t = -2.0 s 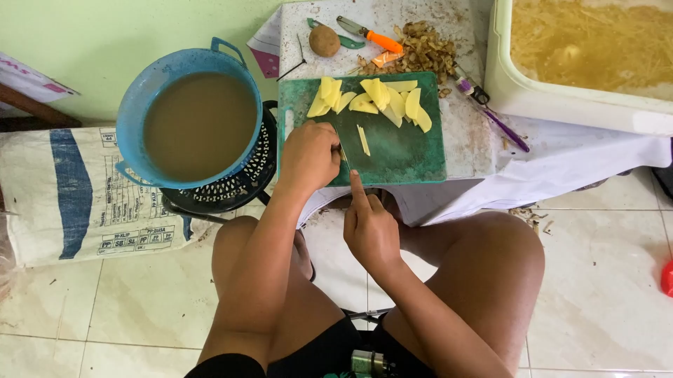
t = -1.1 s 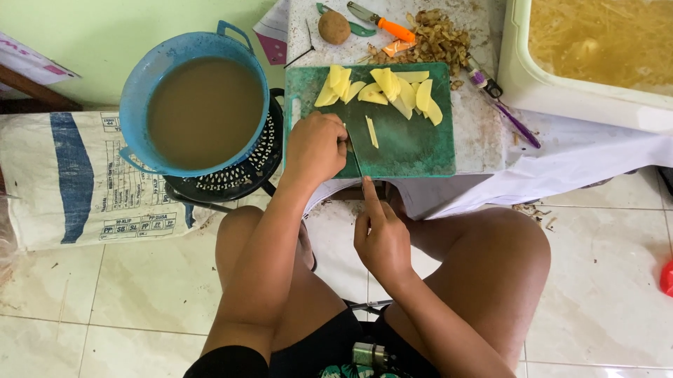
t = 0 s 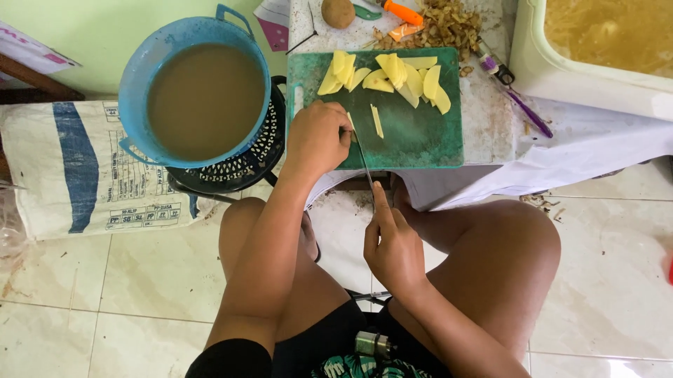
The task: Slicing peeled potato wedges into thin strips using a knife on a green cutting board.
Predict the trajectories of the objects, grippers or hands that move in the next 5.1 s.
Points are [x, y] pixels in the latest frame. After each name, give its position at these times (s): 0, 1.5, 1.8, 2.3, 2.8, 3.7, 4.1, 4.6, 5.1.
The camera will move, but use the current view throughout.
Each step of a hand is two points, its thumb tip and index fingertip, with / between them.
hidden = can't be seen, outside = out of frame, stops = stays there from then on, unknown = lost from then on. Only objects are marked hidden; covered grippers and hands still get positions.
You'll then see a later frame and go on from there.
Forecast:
kitchen knife with dark handle: [369, 176] [365, 143] [360, 148] [358, 148] [357, 148] [362, 162] [362, 155] [384, 157] [383, 160]
left hand: [346, 134]/[349, 133] [346, 132]/[346, 134] [346, 134]/[345, 132] [345, 134]/[345, 131] [344, 134]/[343, 134] [342, 135]/[342, 134] [342, 135]/[344, 133] [347, 128]/[356, 121] [344, 136]/[373, 120]
right hand: [382, 219]/[377, 182] [375, 185]/[371, 149] [367, 188]/[363, 151] [363, 189]/[362, 152] [365, 187]/[362, 151] [370, 206]/[368, 168] [370, 196]/[367, 160] [392, 199]/[387, 163] [392, 202]/[385, 167]

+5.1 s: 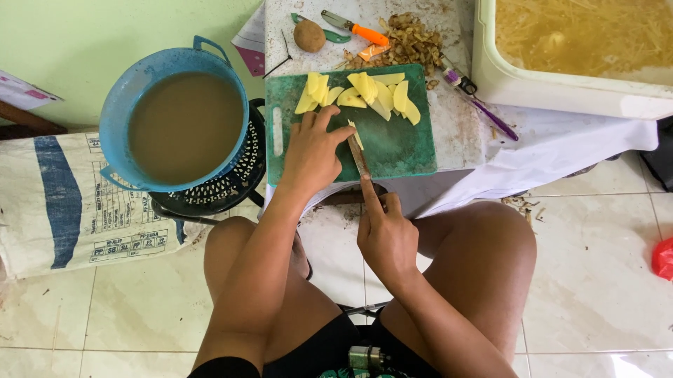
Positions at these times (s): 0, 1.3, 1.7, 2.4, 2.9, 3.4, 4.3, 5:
kitchen knife with dark handle: [363, 171] [340, 165] [340, 166] [338, 163] [337, 165] [337, 164] [342, 175] [341, 173]
left hand: [325, 151]/[351, 134] [322, 142]/[323, 141] [322, 144]/[322, 143] [320, 141]/[321, 145] [319, 143]/[320, 145] [317, 144]/[318, 149] [321, 145]/[322, 142] [319, 146]/[321, 143]
right hand: [375, 210]/[365, 177] [350, 202]/[343, 168] [351, 202]/[341, 168] [349, 202]/[340, 167] [348, 204]/[340, 167] [346, 203]/[339, 167] [355, 215]/[347, 180] [353, 212]/[346, 178]

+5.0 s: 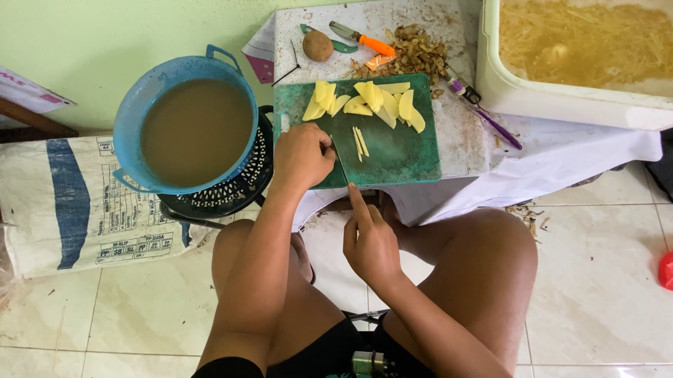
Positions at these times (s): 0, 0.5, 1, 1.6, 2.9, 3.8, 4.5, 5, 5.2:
kitchen knife with dark handle: [347, 180] [352, 195] [340, 174] [341, 182] [343, 180] [355, 180] [340, 181] stops
right hand: [358, 219]/[352, 185] [367, 240]/[359, 205] [349, 211]/[343, 178] [355, 224]/[346, 189] [356, 219]/[348, 185] [364, 218]/[359, 184] [349, 219]/[343, 185] stops

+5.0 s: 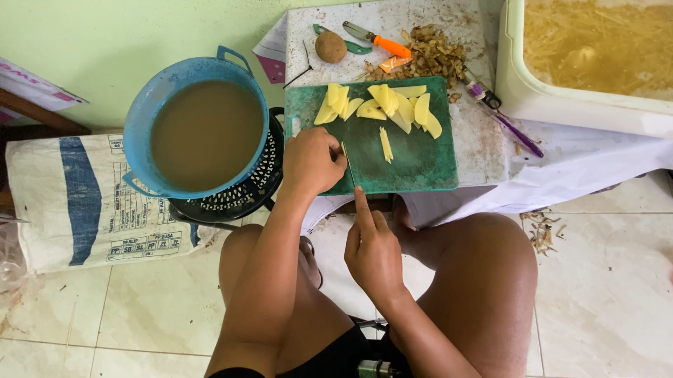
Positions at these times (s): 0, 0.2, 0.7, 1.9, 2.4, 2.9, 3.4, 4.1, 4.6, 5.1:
kitchen knife with dark handle: [353, 183] [353, 183] [353, 184] [350, 172] [352, 176] [367, 187] [353, 188] [385, 180] [401, 179] [396, 178]
bunch of thin potato strips: [386, 145] [386, 145] [386, 145] [386, 145] [386, 145] [386, 145] [386, 145] [386, 145] [402, 143] [401, 145]
left hand: [338, 158]/[337, 159] [338, 158]/[337, 158] [337, 158]/[336, 158] [336, 156]/[338, 155] [337, 156]/[339, 154] [337, 156]/[340, 157] [327, 154]/[330, 150] [333, 120]/[330, 108] [341, 115]/[341, 96] [317, 109]/[325, 97]
right hand: [363, 223]/[357, 187] [364, 223]/[357, 187] [363, 224]/[357, 188] [357, 213]/[356, 177] [357, 214]/[357, 179] [374, 230]/[373, 192] [361, 231]/[358, 194] [390, 220]/[393, 181] [403, 221]/[408, 183] [401, 219]/[404, 180]

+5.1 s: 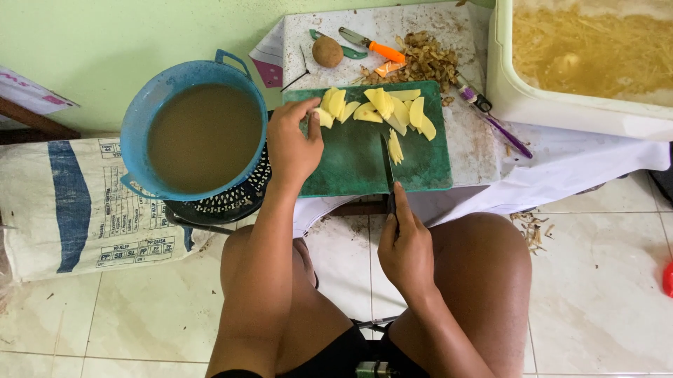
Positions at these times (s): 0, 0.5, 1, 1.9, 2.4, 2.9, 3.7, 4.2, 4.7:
kitchen knife with dark handle: [390, 180] [365, 189] [367, 184] [358, 181] [360, 182] [359, 180] [358, 177] [357, 172] [360, 179]
yellow potato wedge slice: [323, 118] [340, 151] [347, 160] [351, 163] stops
left hand: [314, 112]/[321, 101] [334, 160]/[334, 147] [340, 168]/[347, 163] [347, 166]/[350, 160] stops
right hand: [395, 219]/[398, 181] [374, 227]/[371, 192] [377, 220]/[373, 186] [366, 222]/[362, 185] [369, 222]/[364, 185] [368, 220]/[364, 185] [366, 217]/[364, 182] [363, 211]/[362, 175] [365, 218]/[364, 183]

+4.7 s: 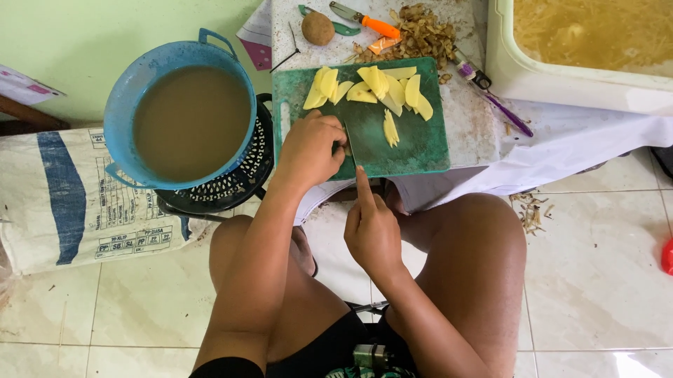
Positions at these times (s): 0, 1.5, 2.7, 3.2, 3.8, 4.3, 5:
kitchen knife with dark handle: [355, 165] [391, 163] [350, 172] [348, 174] [348, 173] [345, 172] [353, 184]
yellow potato wedge slice: [347, 149] [345, 142] [333, 156] [332, 153] [332, 151] [330, 150] [328, 147]
left hand: [340, 150]/[344, 150] [340, 152]/[341, 151] [327, 161]/[329, 160] stops
right hand: [362, 206]/[360, 169] [403, 195]/[394, 160] [372, 203]/[354, 173] [367, 209]/[350, 176] [367, 208]/[352, 175] [362, 207]/[348, 174] [378, 224]/[360, 191]

